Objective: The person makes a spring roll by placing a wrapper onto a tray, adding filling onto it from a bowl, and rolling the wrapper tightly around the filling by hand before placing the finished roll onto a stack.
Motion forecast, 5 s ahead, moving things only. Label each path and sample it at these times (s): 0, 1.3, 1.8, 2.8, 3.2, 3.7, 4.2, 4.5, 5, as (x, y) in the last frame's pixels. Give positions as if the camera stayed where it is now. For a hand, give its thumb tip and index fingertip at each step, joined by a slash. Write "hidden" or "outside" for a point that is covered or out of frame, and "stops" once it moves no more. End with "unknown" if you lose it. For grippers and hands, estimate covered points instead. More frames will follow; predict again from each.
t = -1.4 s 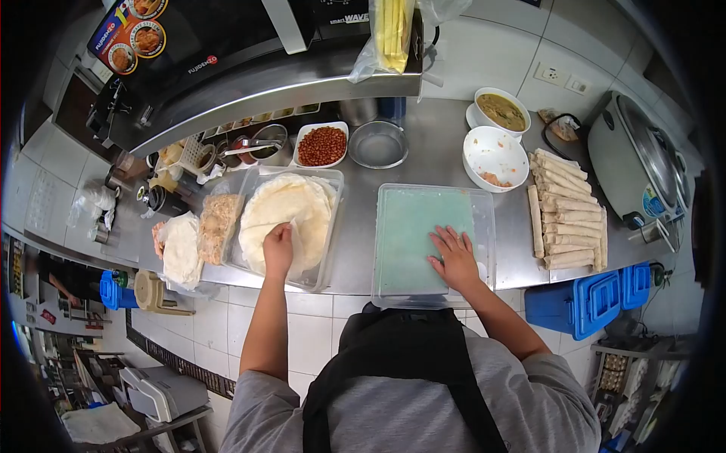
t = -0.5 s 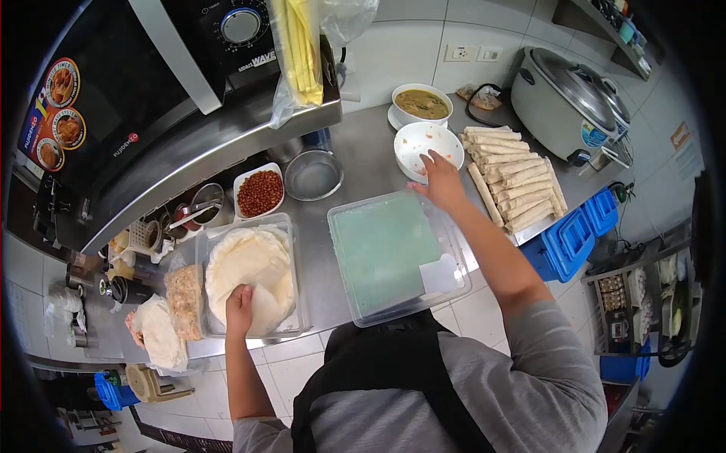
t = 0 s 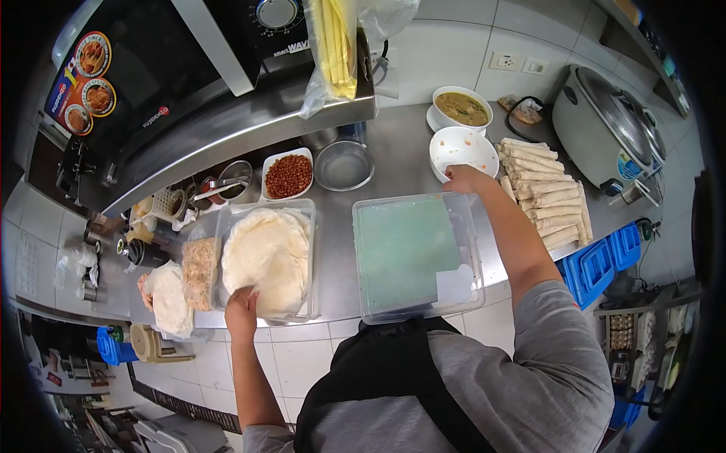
thin round spring roll wrapper: (265, 270) (421, 255) stops
portion of minced meat filling: hidden (448, 173) (416, 237) (403, 264) (398, 270) (401, 267) (400, 266) (402, 266) (410, 267)
left hand: (254, 295)/(251, 284) (392, 280)/(394, 258) (388, 277)/(391, 256) (397, 266)/(398, 256) (395, 267)/(397, 260) (393, 270)/(394, 264) (394, 273)/(397, 260) (398, 277)/(400, 259) (395, 272)/(396, 264)
right hand: (444, 190)/(448, 178) (438, 181)/(446, 168) (416, 256)/(412, 240) (412, 269)/(409, 257) (404, 275)/(401, 266) (412, 270)/(410, 266) (404, 275)/(402, 260) (408, 272)/(405, 260) (426, 260)/(422, 256)

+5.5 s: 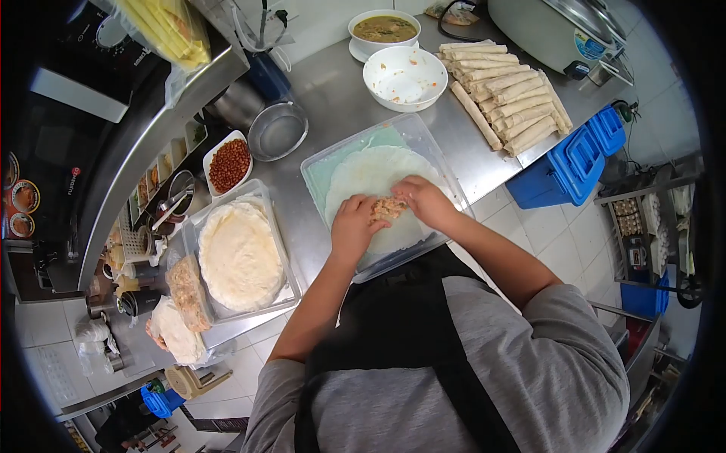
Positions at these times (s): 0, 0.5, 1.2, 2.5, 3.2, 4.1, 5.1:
left hand: (385, 220)/(373, 197) (372, 218)/(361, 195) (347, 218)/(337, 206) unknown
right hand: (404, 198)/(395, 189) (411, 120)/(394, 123) (395, 99)/(396, 103) (392, 101)/(385, 108) (408, 105)/(402, 111) (419, 160)/(407, 163) (382, 128)/(377, 126)

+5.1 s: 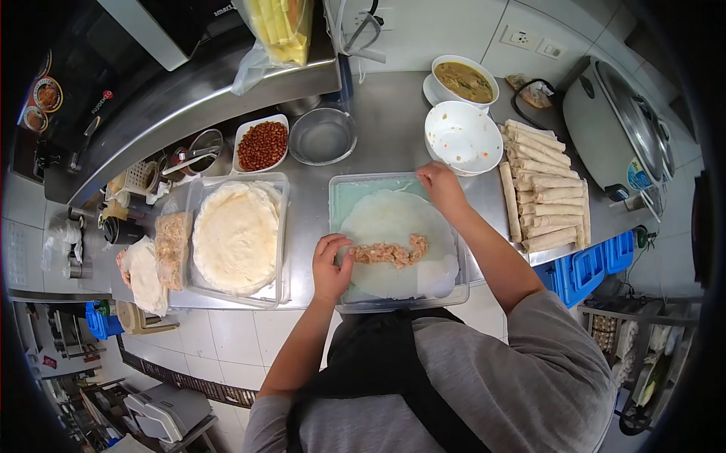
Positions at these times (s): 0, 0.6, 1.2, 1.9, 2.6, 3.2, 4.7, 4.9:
portion of minced meat filling: (385, 254) (385, 254) (385, 254) (385, 254) (408, 253) (409, 256) (400, 260) (394, 257)
left hand: (350, 251)/(350, 244) (348, 251)/(350, 244) (347, 250)/(349, 243) (349, 249)/(350, 245) (404, 272)/(404, 252) (409, 262)/(413, 253) (397, 260)/(396, 255) (389, 255)/(390, 249)
right hand: (423, 179)/(420, 175) (454, 136)/(446, 133) (439, 157)/(439, 156) (470, 168)/(468, 173) (420, 246)/(421, 241) (410, 261)/(418, 243) (407, 259)/(408, 248) (398, 264)/(400, 251)

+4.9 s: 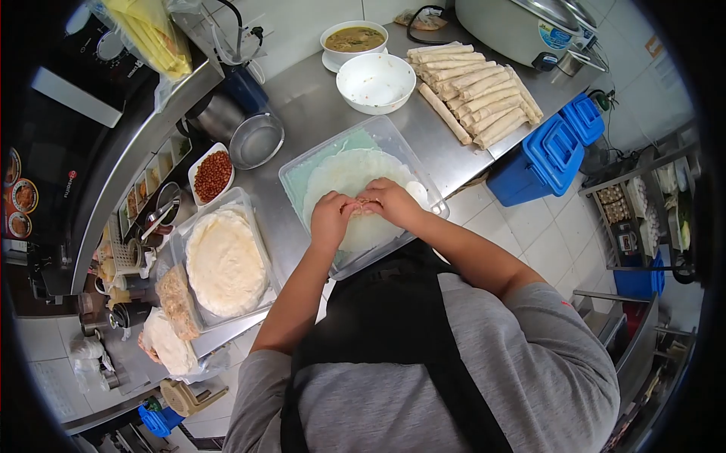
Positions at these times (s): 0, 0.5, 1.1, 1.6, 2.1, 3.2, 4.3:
portion of minced meat filling: (361, 208) (347, 211) (336, 219) (337, 219) (348, 215) (375, 205) (346, 218)
left hand: (354, 207)/(352, 202) (347, 217)/(342, 203) (336, 230)/(329, 214) (334, 228)/(331, 211) (345, 225)/(341, 206) (376, 217)/(372, 199) (405, 199)/(408, 185)
right hand: (365, 210)/(361, 199) (358, 214)/(352, 201) (345, 219)/(341, 210) (344, 224)/(339, 214) (362, 222)/(355, 206) (384, 217)/(377, 198) (404, 201)/(387, 188)

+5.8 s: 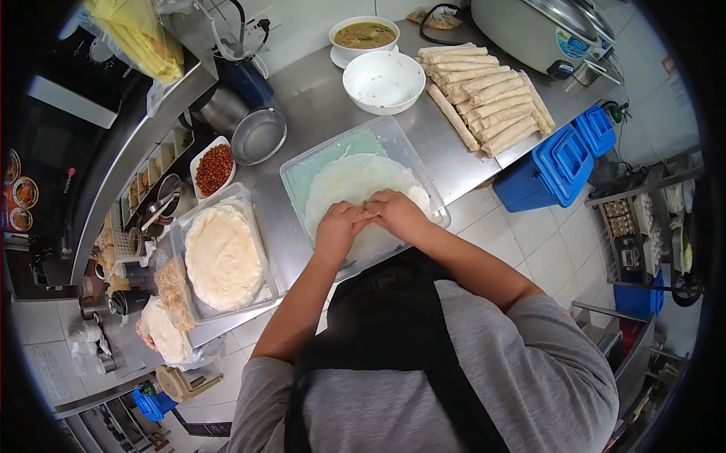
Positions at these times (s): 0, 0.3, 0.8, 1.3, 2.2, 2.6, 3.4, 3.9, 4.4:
portion of minced meat filling: (365, 215) (357, 217) (362, 216) (364, 215) (343, 219) (353, 219) (359, 217) stops
clear plastic bag of filling: (174, 293) (174, 293) (174, 293) (174, 293) (174, 293) (181, 283) (168, 296) (171, 310) (159, 327)
left hand: (367, 224)/(363, 210) (341, 232)/(336, 219) (330, 236)/(320, 220) (325, 225)/(325, 219) (201, 295)/(207, 292) (156, 285)/(152, 284) (133, 274)/(145, 275) (150, 305)/(140, 294) (135, 320)/(124, 305)
right hand: (376, 221)/(370, 210) (378, 219)/(374, 211) (395, 218)/(390, 201) (390, 218)/(385, 194) (341, 235)/(330, 224) (365, 225)/(353, 214) (246, 273)/(235, 265) (157, 284)/(143, 273) (144, 315)/(138, 315)

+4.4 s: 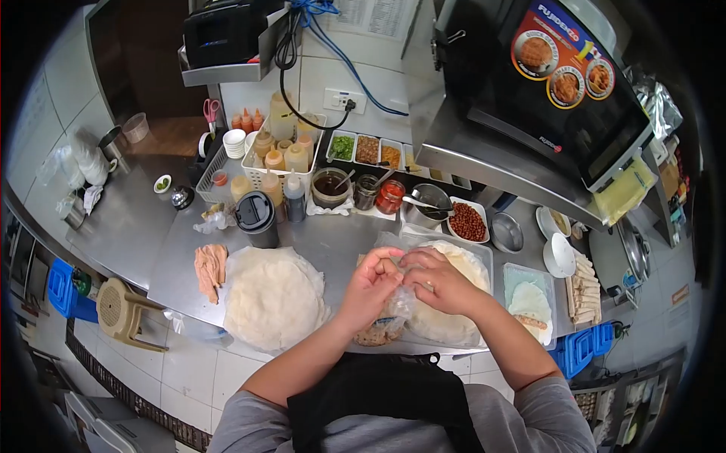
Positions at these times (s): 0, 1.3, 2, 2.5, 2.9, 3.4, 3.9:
clear plastic bag of filling: (383, 308) (402, 293) (401, 296) (445, 307) stops
small lump of minced meat filling: hidden hidden hidden (506, 318) (558, 340) (547, 342) (539, 301)
left hand: (401, 280)/(402, 252) (398, 304)/(396, 281) (392, 298)/(390, 283) (450, 310)/(456, 293) (554, 353)/(559, 331) (549, 346)/(553, 340) (539, 303)/(539, 299)
right hand: (417, 286)/(408, 279) (414, 289)/(413, 272) (409, 290)/(409, 287) (509, 320)/(499, 318) (564, 342)/(559, 334) (553, 341)/(549, 342) (559, 326)/(554, 324)

